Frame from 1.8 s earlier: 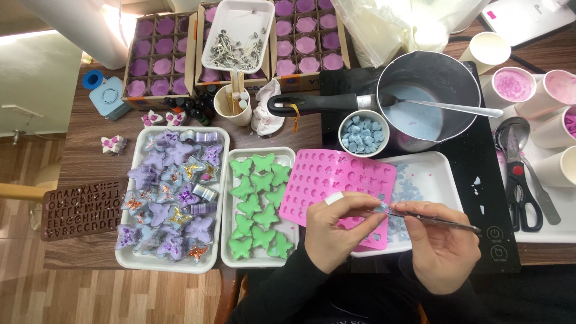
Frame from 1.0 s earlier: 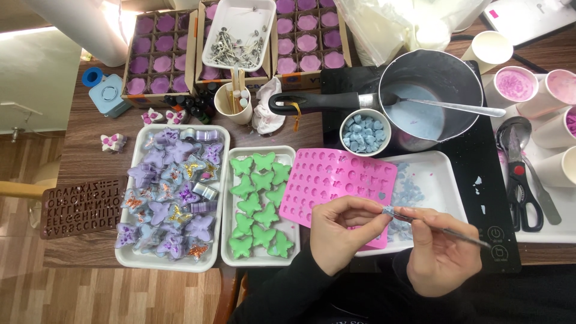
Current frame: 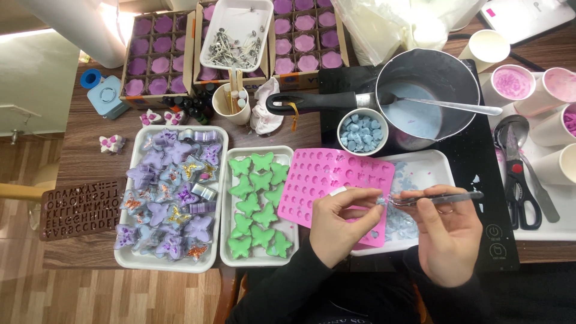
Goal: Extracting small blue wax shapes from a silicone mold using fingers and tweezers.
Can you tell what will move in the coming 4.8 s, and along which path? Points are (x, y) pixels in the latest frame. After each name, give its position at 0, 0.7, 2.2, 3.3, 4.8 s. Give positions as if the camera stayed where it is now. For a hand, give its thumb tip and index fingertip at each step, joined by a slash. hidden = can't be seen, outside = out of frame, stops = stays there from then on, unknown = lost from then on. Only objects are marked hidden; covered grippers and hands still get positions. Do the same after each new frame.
metal tweezers: (437, 199) (420, 201) (398, 215) stops
small blue wax shape: (382, 201) (379, 197) (391, 208) hidden hidden
left hand: (380, 210)/(381, 192) (374, 203)/(377, 195) (388, 218)/(387, 201) (379, 223)/(389, 210) (376, 208)/(372, 190)
right hand: (424, 204)/(427, 190) (423, 199)/(414, 188) (401, 215)/(394, 208) (399, 218)/(398, 198) (388, 202)/(390, 186)

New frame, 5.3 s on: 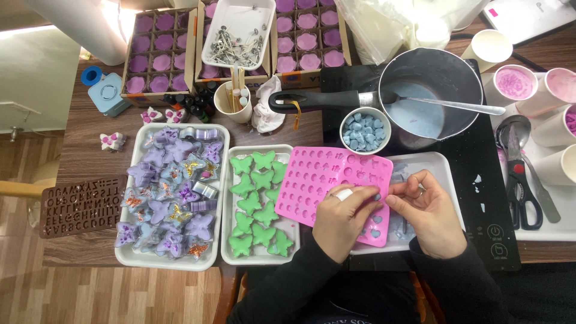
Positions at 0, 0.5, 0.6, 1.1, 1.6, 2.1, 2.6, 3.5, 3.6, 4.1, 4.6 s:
metal tweezers: (404, 221) (404, 221) (404, 221) (428, 178) (446, 187) (419, 200) (421, 204) (413, 218) (413, 216) (434, 211) (437, 212)
small blue wax shape: (377, 196) (378, 200) (377, 200) (380, 201) (384, 198) (377, 194) (376, 197) (385, 212) (382, 209) (375, 194) (363, 145)
left hand: (381, 204)/(376, 191) (381, 211)/(380, 195) (378, 212)/(380, 196) (377, 213)/(377, 198) (381, 206)/(372, 185) (375, 201)/(363, 178) (373, 203)/(363, 176) (377, 214)/(369, 183) (376, 212)/(367, 182) (373, 206)/(376, 187) (362, 153)/(356, 144)
right hand: (392, 200)/(408, 191) (408, 195)/(423, 190) (414, 192)/(429, 185) (418, 187)/(422, 168) (455, 186)/(452, 172) (402, 206)/(396, 180) (402, 210)/(396, 197) (405, 223)/(395, 218) (406, 223)/(397, 216) (414, 215)/(407, 199) (416, 210)/(412, 196)

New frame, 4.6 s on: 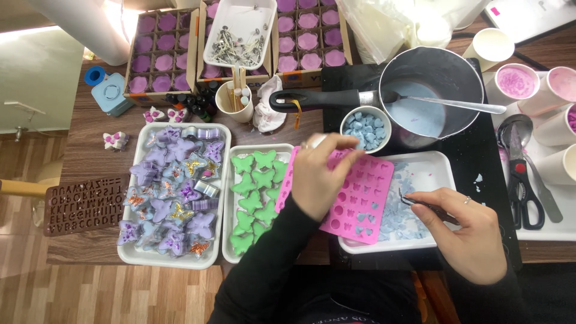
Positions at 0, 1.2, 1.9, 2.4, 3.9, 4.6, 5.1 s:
metal tweezers: (434, 210) (418, 189) stops
small blue wax shape: (374, 205) (374, 205) (380, 207) (379, 207) (394, 154) hidden hidden
left hand: (360, 152)/(354, 143) (372, 208)/(369, 199) (380, 215)/(377, 200) (380, 216)/(380, 203) (375, 208)/(371, 199) (366, 212)/(361, 197) (368, 231)/(359, 200)
right hand: (414, 209)/(410, 195) (389, 212)/(392, 196) (393, 211)/(392, 199) (396, 209)/(399, 192) (402, 167)/(394, 146) (417, 205)/(410, 187) (380, 229)/(378, 210)

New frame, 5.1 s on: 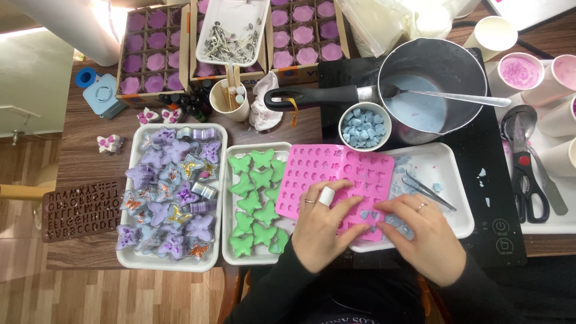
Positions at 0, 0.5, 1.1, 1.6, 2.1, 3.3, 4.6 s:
left hand: (367, 229)/(358, 198) (371, 230)/(358, 199) (372, 230)/(360, 199) (372, 230)/(361, 206) (373, 227)/(369, 211) (363, 221)/(367, 206) (379, 218)/(374, 205)
right hand: (379, 227)/(378, 208) (395, 215)/(404, 187) (399, 209)/(401, 176) (385, 216)/(388, 182) (385, 213)/(385, 184) (396, 221)/(389, 193) (394, 212)/(389, 201)

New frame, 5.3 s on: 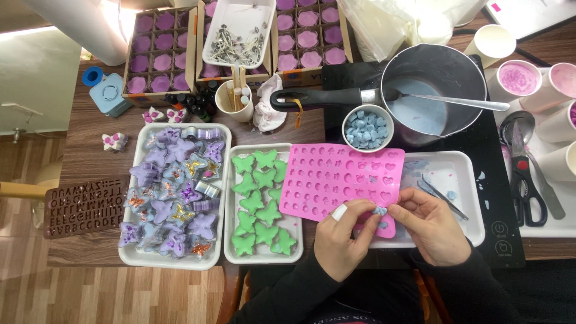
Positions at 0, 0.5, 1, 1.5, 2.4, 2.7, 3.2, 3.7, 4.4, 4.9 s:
metal tweezers: (441, 197) (441, 197) hidden hidden (438, 203) (444, 205) (427, 228) (423, 230) stops
left hand: (379, 218)/(373, 206) (379, 217)/(377, 201) (378, 215)/(375, 204) (388, 219)/(388, 199) (387, 223)/(386, 212) (384, 219)/(383, 206) (382, 217)/(380, 202) (385, 217)/(379, 205) (378, 218)/(381, 206) (380, 216)/(377, 195)
right hand: (394, 210)/(389, 202) (395, 214)/(397, 192) (390, 219)/(388, 204) (410, 220)/(414, 211) (431, 207)/(436, 199) (432, 205)/(438, 195) (408, 224)/(410, 205) (404, 224)/(403, 209) (411, 230)/(405, 221) (406, 227)/(407, 213)

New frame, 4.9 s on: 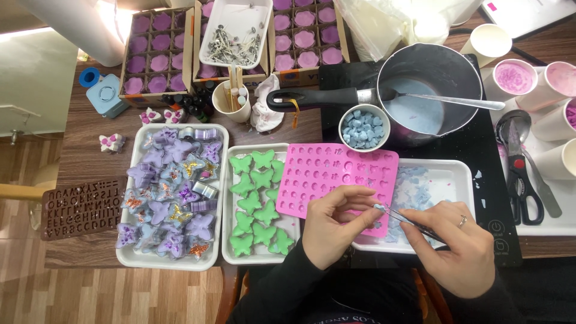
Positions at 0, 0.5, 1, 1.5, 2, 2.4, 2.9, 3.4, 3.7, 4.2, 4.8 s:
metal tweezers: (419, 227) (417, 227) (416, 228) (416, 226) (440, 207) (433, 204) (431, 206) (431, 206) hidden hidden hidden
small blue wax shape: (380, 207) (382, 207) (381, 208) (383, 211) (378, 206) (380, 207) (392, 212) (405, 193) (377, 138) hidden hidden
small blue wax shape: (378, 224) (378, 224) (378, 224) (378, 224) (378, 224) (378, 224) (378, 224) (378, 224) (378, 224) (378, 224) (384, 211)
left hand: (378, 213)/(375, 193) (380, 217)/(378, 204) (377, 218)/(377, 204) (378, 219)/(378, 206) (377, 212)/(382, 198) (375, 213)/(377, 202) (389, 220)/(388, 205) (387, 217)/(384, 203) (378, 219)/(377, 206) (370, 222)/(369, 206) (374, 226)/(370, 204)
right hand: (403, 225)/(404, 210) (403, 223)/(405, 212) (401, 226)/(401, 210) (405, 230)/(404, 218) (428, 214)/(430, 199) (425, 209)/(425, 192) (398, 224)/(400, 207) (407, 204)/(410, 192) (380, 147)/(384, 142) (400, 215)/(404, 204) (389, 220)/(390, 210)

